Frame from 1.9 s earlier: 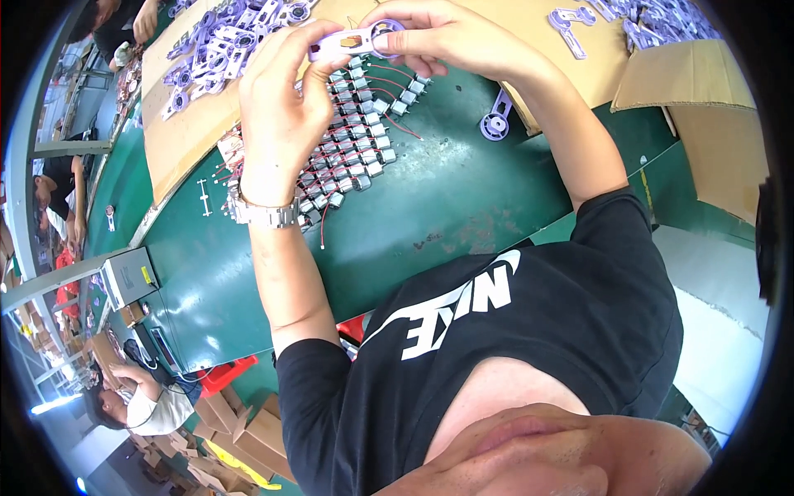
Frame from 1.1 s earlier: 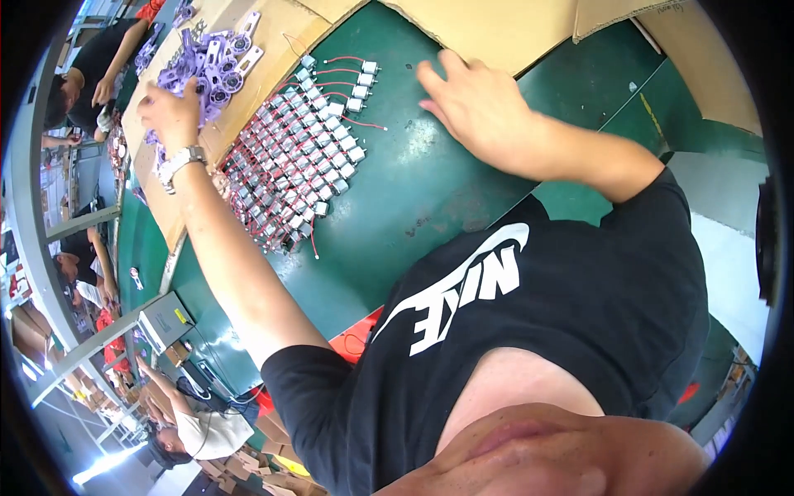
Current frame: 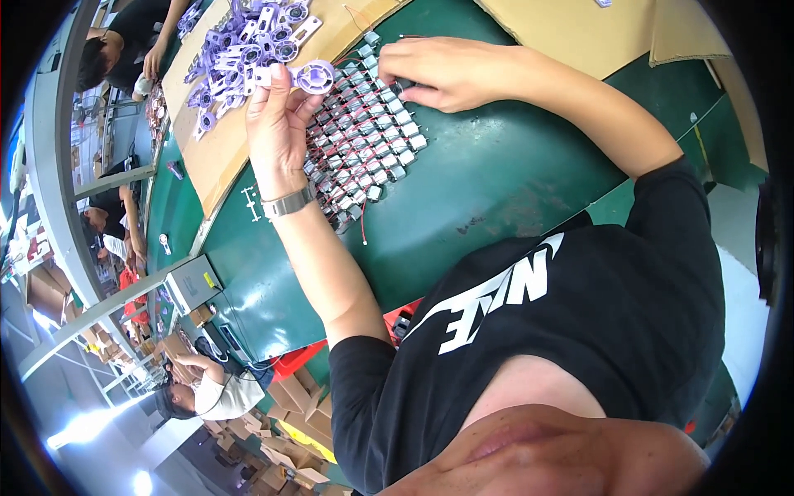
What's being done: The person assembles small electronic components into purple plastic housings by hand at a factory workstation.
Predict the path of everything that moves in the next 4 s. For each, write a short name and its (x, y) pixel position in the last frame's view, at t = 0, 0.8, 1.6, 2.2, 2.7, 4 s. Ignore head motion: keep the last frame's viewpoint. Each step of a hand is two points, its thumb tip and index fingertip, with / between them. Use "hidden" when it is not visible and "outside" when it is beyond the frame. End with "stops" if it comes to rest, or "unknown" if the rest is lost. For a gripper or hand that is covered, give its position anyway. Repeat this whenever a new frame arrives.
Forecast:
purple plastic housing: (294, 78) (310, 61) (321, 60) (328, 55) (312, 60) (325, 59)
small motor with red wires: (399, 84) hidden hidden hidden (360, 44) (353, 49)
left hand: (271, 69)/(283, 69) (288, 59)/(307, 63) (298, 58)/(318, 66) (303, 57)/(318, 61) (291, 60)/(305, 62) (311, 56)/(324, 61)
right hand: (409, 92)/(397, 83) (351, 50)/(349, 43) (360, 64)/(351, 44) (355, 55)/(338, 25) (369, 40)/(350, 25) (368, 48)/(344, 36)

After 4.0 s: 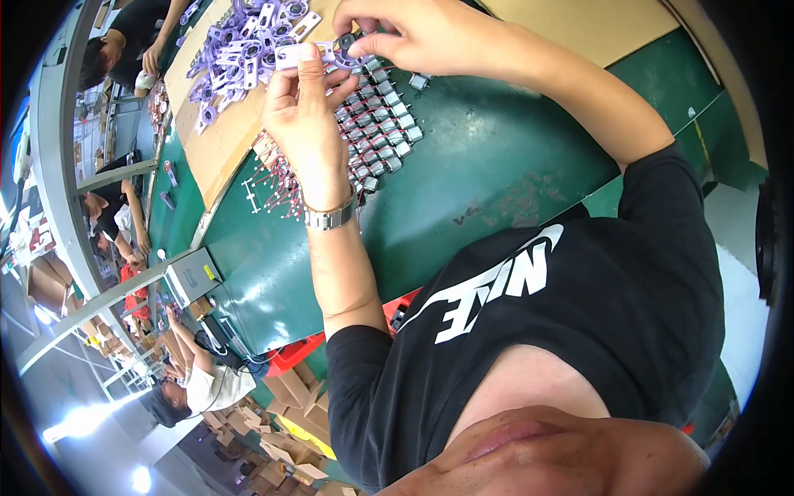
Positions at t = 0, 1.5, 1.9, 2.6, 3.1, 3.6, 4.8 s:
purple plastic housing: (320, 55) (324, 53) (229, 58) hidden hidden hidden hidden
purple plastic housing: hidden hidden hidden outside outside (284, 40) (269, 69)
small motor with red wires: hidden hidden hidden hidden (418, 95) (459, 61) hidden
left hand: (307, 52)/(321, 56) (305, 56)/(314, 50) (250, 50)/(227, 56) outside outside (297, 48)/(304, 39) (262, 76)/(280, 56)
right hand: (361, 44)/(339, 32) (348, 58)/(332, 57) (354, 66)/(351, 53) (418, 101)/(408, 79) (422, 99)/(411, 53) (423, 18)/(409, 21) (337, 40)/(348, 41)

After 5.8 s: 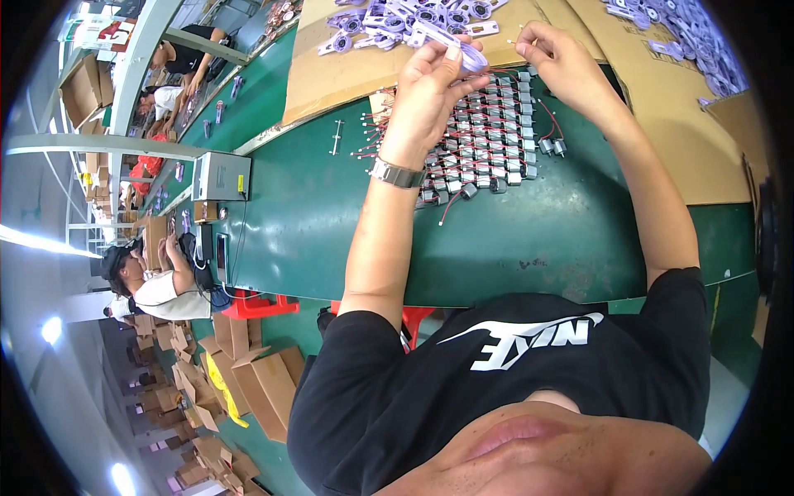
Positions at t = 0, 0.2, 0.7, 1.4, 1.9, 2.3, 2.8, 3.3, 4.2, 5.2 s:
purple plastic housing: (449, 45) (448, 35) (472, 43) (477, 45) (475, 45) (469, 42) (489, 62) (505, 73) (475, 52) (477, 61)
small motor with red wires: hidden hidden hidden hidden (526, 67) (504, 43) (515, 55) (534, 62) (504, 59) (502, 72)
left hand: (457, 51)/(468, 39) (453, 48)/(455, 27) (468, 57)/(477, 27) (487, 62)/(489, 33) (484, 59)/(481, 30) (478, 53)/(476, 23) (492, 72)/(485, 48) (513, 89)/(507, 62) (486, 70)/(477, 35) (438, 54)/(440, 40)
right hand: (521, 49)/(524, 52) (520, 42)/(517, 37) (511, 42)/(513, 37) (506, 58)/(510, 56) (524, 66)/outside (523, 49)/outside (514, 69)/(516, 50) (540, 75)/(539, 60) (509, 66)/(498, 43) (521, 84)/(493, 72)

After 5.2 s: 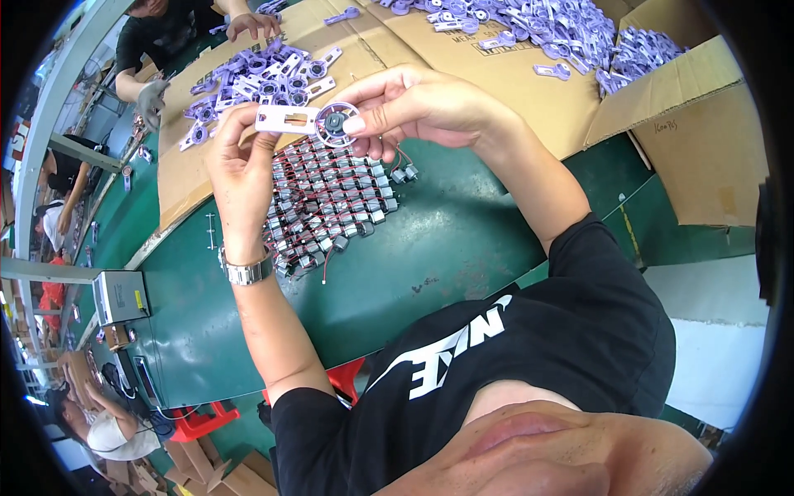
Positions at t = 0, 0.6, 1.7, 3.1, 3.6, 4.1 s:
purple plastic housing: (308, 122) (315, 104) (317, 103) (219, 87) (197, 86) (197, 86)
small motor with red wires: (335, 124) (342, 118) (346, 107) (235, 76) hidden hidden
left hand: (278, 126)/(277, 112) (264, 114)/(268, 93) (295, 108)/(303, 108) (208, 104)/(220, 105) (313, 67)/(303, 68) (370, 52)/(370, 52)
right hand: (350, 129)/(327, 127) (345, 118)/(325, 111) (334, 103)/(323, 104) (365, 127)/(357, 105) (398, 177)/(393, 157) (392, 197)/(396, 179)

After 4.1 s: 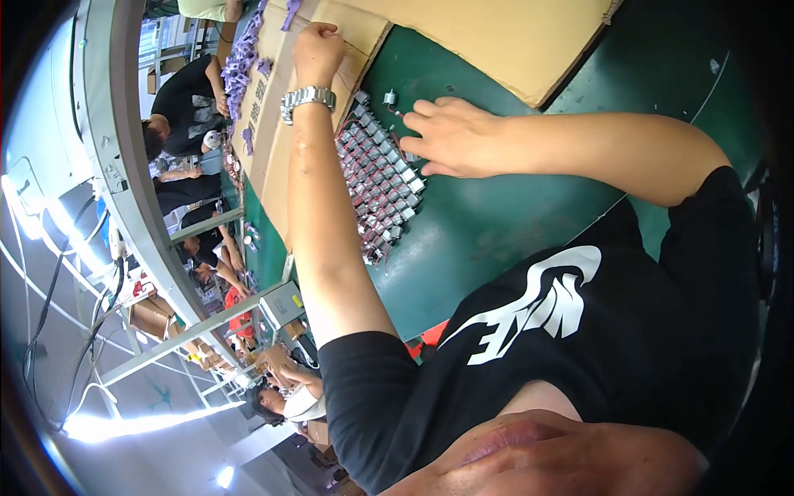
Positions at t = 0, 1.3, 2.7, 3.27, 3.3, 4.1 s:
bunch of purple plastic housings: hidden hidden outside (431, 55) (427, 63) (420, 149)
small motor with red wires: (390, 98) (418, 92) stops
small motor with red wires: hidden hidden hidden (418, 196) (417, 198) (294, 102)
purple plastic housing with motor: hidden (318, 109) (272, 77) stops
left hand: (331, 30)/(335, 26) (336, 111)/(305, 110) outside (489, 64)/(465, 47) (483, 69)/(463, 48) (280, 135)/(293, 123)
right hand: (429, 163)/(423, 145) (411, 102)/(412, 92) (418, 140)/(411, 134) (430, 198)/(418, 194) (429, 200)/(416, 197) (278, 111)/(290, 110)

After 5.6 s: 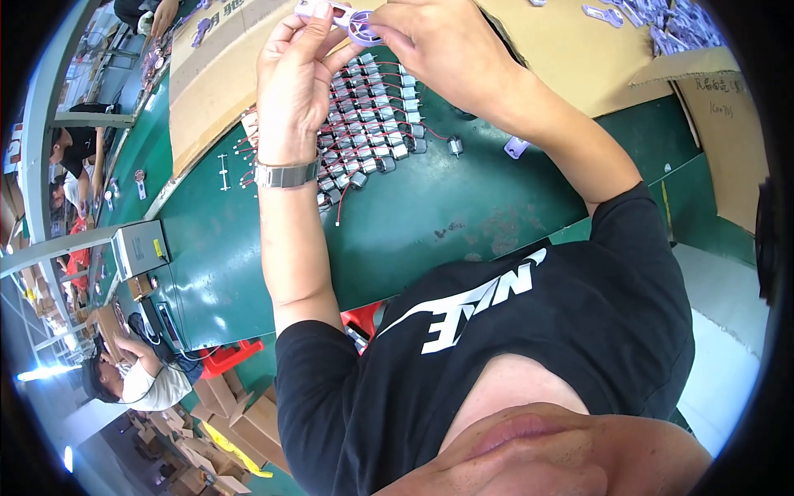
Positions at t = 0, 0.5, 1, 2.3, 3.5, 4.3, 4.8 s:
purple plastic housing: (341, 20) (341, 20) (323, 15) (354, 27) (358, 20) (351, 9) (352, 7)
left hand: (316, 16)/(323, 10) (325, 15)/(324, 16) (297, 13)/(296, 13) (324, 6)/(322, 4) (332, 8)/(330, 2) (324, 4)/outside (325, 6)/(321, 0)
right hand: (389, 17)/(395, 19) (371, 24)/outside (386, 3)/outside (391, 1)/outside (373, 27)/(352, 23) (366, 12)/(350, 13) (366, 8)/(348, 17)

